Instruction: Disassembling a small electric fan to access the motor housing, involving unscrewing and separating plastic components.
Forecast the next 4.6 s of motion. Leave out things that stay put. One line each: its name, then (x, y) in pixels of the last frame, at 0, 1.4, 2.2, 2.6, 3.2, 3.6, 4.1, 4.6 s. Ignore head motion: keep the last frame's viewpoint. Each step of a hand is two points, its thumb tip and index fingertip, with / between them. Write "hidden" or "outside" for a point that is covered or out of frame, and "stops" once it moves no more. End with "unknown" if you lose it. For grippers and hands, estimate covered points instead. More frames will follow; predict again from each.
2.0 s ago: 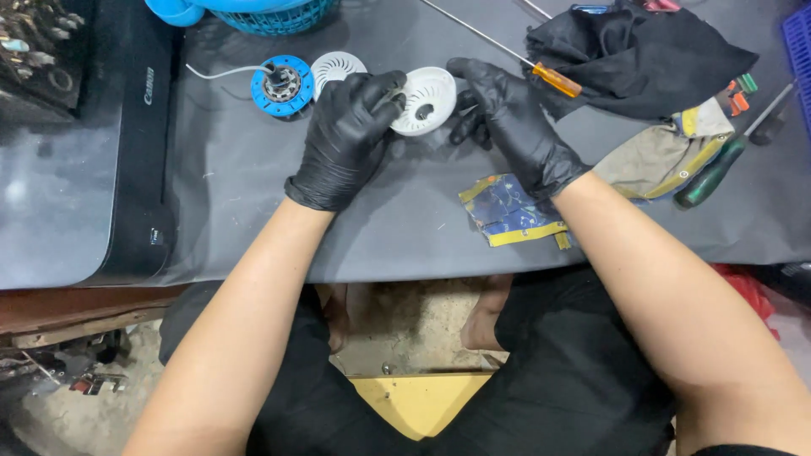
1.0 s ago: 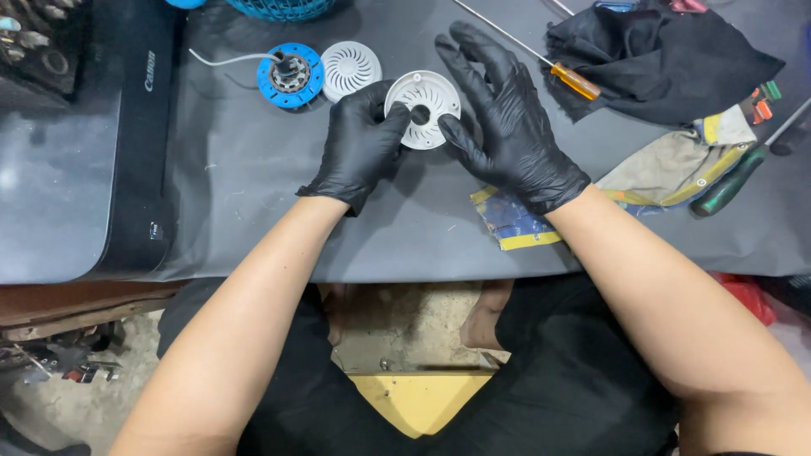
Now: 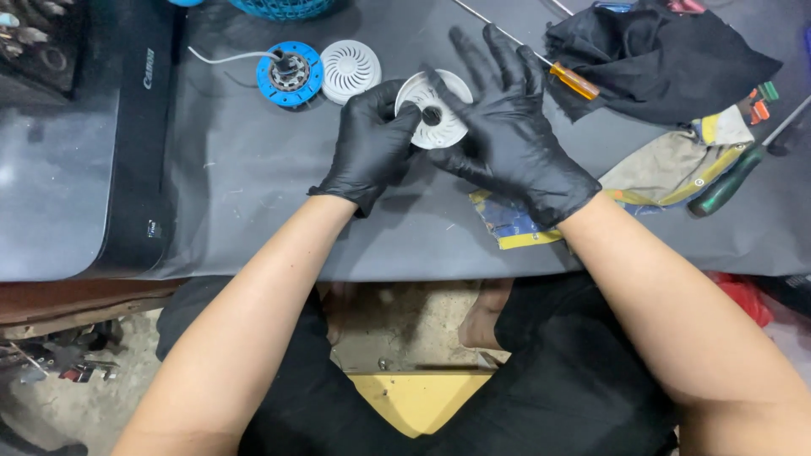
white vented fan cover with centre hole: (433, 109) (388, 61) (425, 101) (517, 47) stops
blue fan motor housing with grey cord: (289, 73) (289, 73) (289, 73) (289, 73) (290, 66) (301, 54) (413, 129) (429, 103)
left hand: (412, 107)/(428, 98) (369, 76)/(383, 64) (399, 96)/(411, 67) (309, 47)/(283, 18) (330, 90)/(277, 9) (332, 70)/(281, 2) (437, 161)/(420, 78) (447, 152)/(388, 38)
right hand: (427, 151)/(423, 70) (576, 57)/(557, 34) (451, 116)/(434, 98) (542, 42)/(542, 74) (560, 23)/(555, 9) (542, 36)/outside (419, 152)/(419, 121) (467, 99)/(449, 80)

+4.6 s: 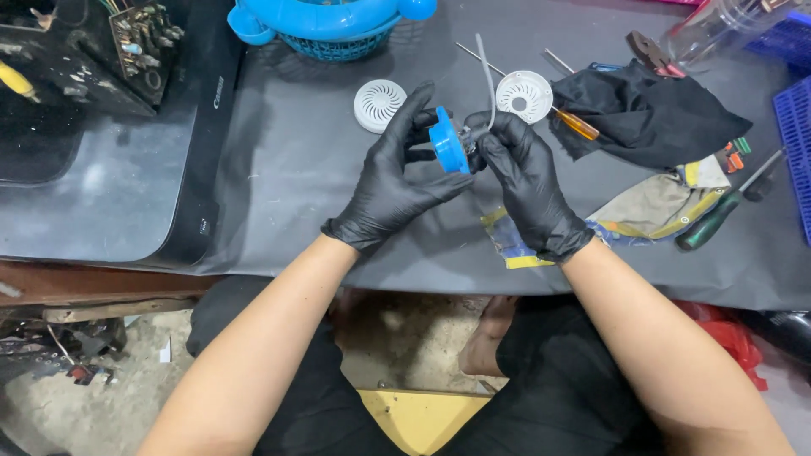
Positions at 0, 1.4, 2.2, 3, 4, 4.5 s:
blue fan motor housing with grey cord: (454, 141) (407, 130) (385, 111) (361, 108) (389, 120) (401, 112)
grey rag with blue and yellow pattern: (630, 213) (630, 213) (630, 213) (630, 213) (623, 233) (585, 179)
black cloth: (649, 114) (649, 114) (649, 114) (649, 113) (628, 72) (628, 72)
left hand: (467, 180)/(426, 89) (412, 106)/(424, 119) (426, 137)/(391, 91) (324, 85)/(377, 85) (413, 109)/(374, 68) (365, 84)/(403, 86)
right hand: (486, 139)/(471, 123) (430, 133)/(424, 123) (480, 127)/(452, 138) (632, 126)/(657, 86) (595, 181)/(607, 179) (583, 178)/(583, 156)

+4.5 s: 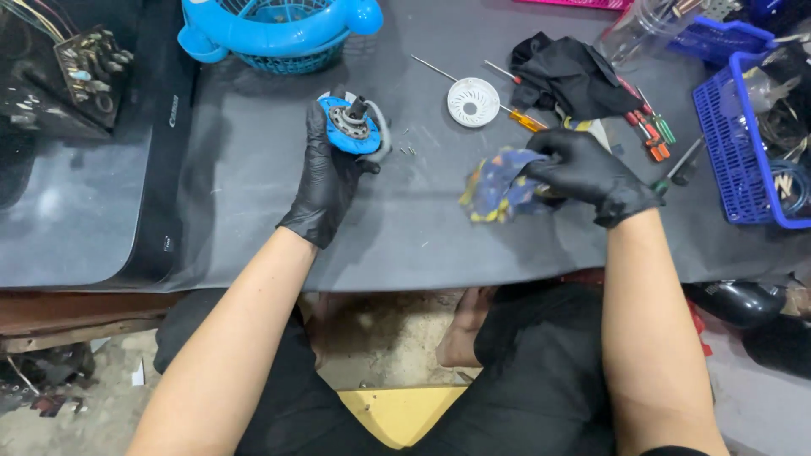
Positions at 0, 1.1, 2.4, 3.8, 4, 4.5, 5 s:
blue fan motor housing with grey cord: (350, 124) (312, 115) (319, 118) (363, 152) (360, 151) stops
grey rag with blue and yellow pattern: (520, 177) (641, 83) (539, 138) (552, 133) (536, 122) (524, 140) (556, 116)
left hand: (312, 99)/(351, 99) (277, 95)/(312, 82) (285, 98)/(320, 93) (328, 111)/(394, 131) (324, 110)/(391, 130) (319, 107)/(384, 122) (330, 114)/(384, 131)
right hand: (525, 175)/(524, 154) (713, 54)/(692, 18) (554, 135)/(555, 129) (626, 67)/(629, 95) (561, 124)/(566, 66) (529, 174)/(545, 181) (664, 60)/(659, 68)

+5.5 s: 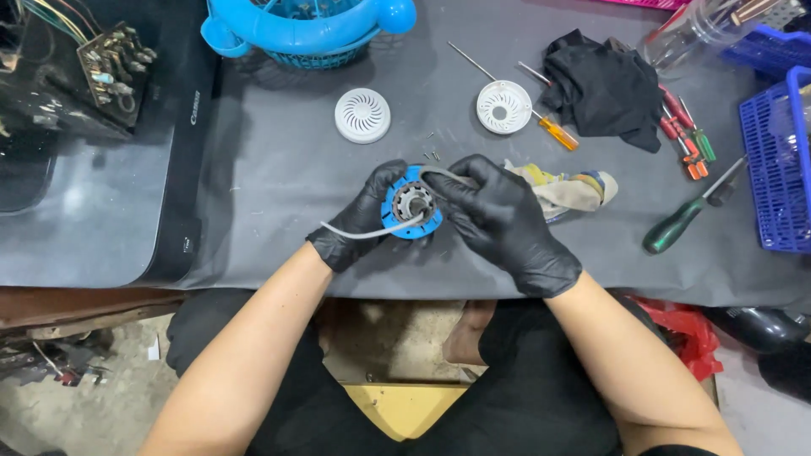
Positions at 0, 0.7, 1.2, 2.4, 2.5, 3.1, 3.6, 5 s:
blue fan motor housing with grey cord: (412, 204) (398, 203) (389, 190) (394, 171) (386, 167) (376, 152) (403, 156) (392, 178)
grey rag with blue and yellow pattern: (551, 190) (534, 197) (542, 208) (509, 216) (509, 215) (501, 218) (504, 217) (459, 228)
left hand: (409, 166)/(434, 172) (375, 145)/(425, 184) (374, 136)/(415, 166) (363, 141)/(406, 135) (355, 134)/(401, 124) (352, 140)/(394, 138) (376, 141)/(397, 124) (381, 125)/(404, 147)
right hand: (443, 199)/(428, 187) (427, 224)/(416, 195) (428, 210)/(417, 180) (378, 236)/(382, 186) (403, 218)/(386, 182) (384, 222)/(366, 189) (374, 236)/(365, 172) (419, 171)/(413, 163)

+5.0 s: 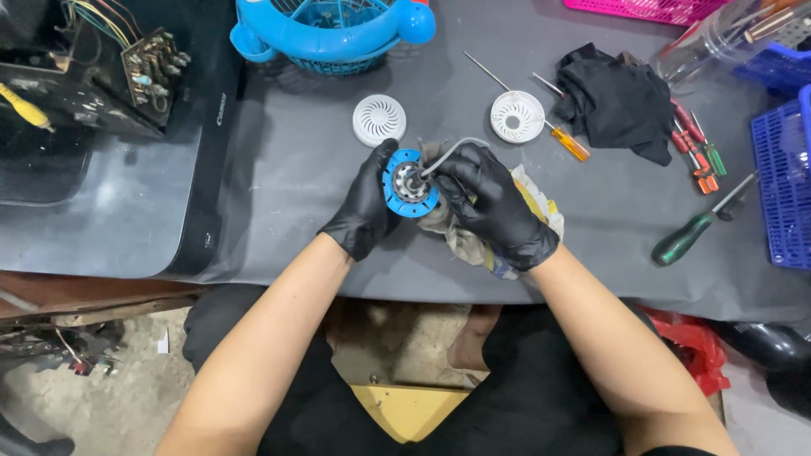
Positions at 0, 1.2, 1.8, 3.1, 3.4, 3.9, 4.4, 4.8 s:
blue fan motor housing with grey cord: (411, 184) (380, 159) (426, 171) (392, 158) (392, 160) (396, 161) (399, 163) (402, 165)
grey rag with blue and yellow pattern: (475, 234) (460, 222) (452, 204) (516, 218) (516, 217) (516, 215) (519, 222) (522, 214)
left hand: (402, 132)/(423, 154) (371, 119)/(381, 120) (427, 154)/(418, 142) (371, 142)/(408, 137) (364, 137)/(401, 128) (357, 154)/(394, 137) (368, 155)/(393, 125) (370, 139)/(406, 126)
right hand: (438, 178)/(432, 170) (467, 178)/(451, 172) (463, 178)/(475, 145) (387, 233)/(370, 196) (386, 253)/(367, 205) (391, 229)/(378, 171) (395, 213)/(385, 169) (423, 182)/(415, 150)

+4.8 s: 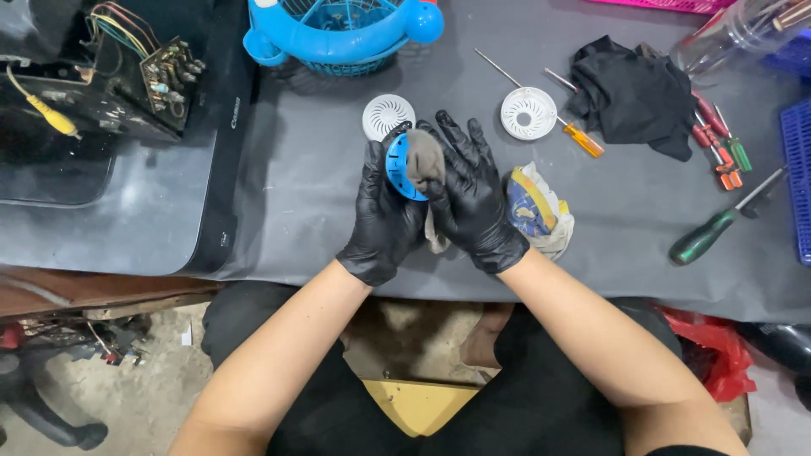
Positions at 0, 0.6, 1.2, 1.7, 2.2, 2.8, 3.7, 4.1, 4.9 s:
white vented fan cover with centre hole: (527, 114) (527, 114) (523, 112) (491, 132) (426, 179) (422, 197) (427, 180) (400, 183) (409, 182)
blue fan motor housing with grey cord: (407, 165) (334, 135) (332, 132) (323, 117) stops
grey rag with blue and yellow pattern: (527, 213) (575, 167) (544, 200) (526, 205) (493, 202) (524, 217) (512, 209) (501, 221) (443, 198)
left hand: (374, 140)/(410, 126) (341, 130)/(328, 115) (329, 117)/(312, 99) (426, 161)/(415, 124) (399, 141)/(440, 130) (416, 148)/(455, 158) (399, 152)/(432, 152) (396, 162)/(408, 147) (393, 143)/(433, 154)
right hand: (426, 182)/(418, 150) (610, 98)/(623, 83) (529, 145)/(528, 122) (508, 177)/(513, 162) (495, 174)/(503, 158) (425, 229)/(419, 210) (416, 225)/(403, 196) (412, 223)/(397, 212) (448, 178)/(451, 154)

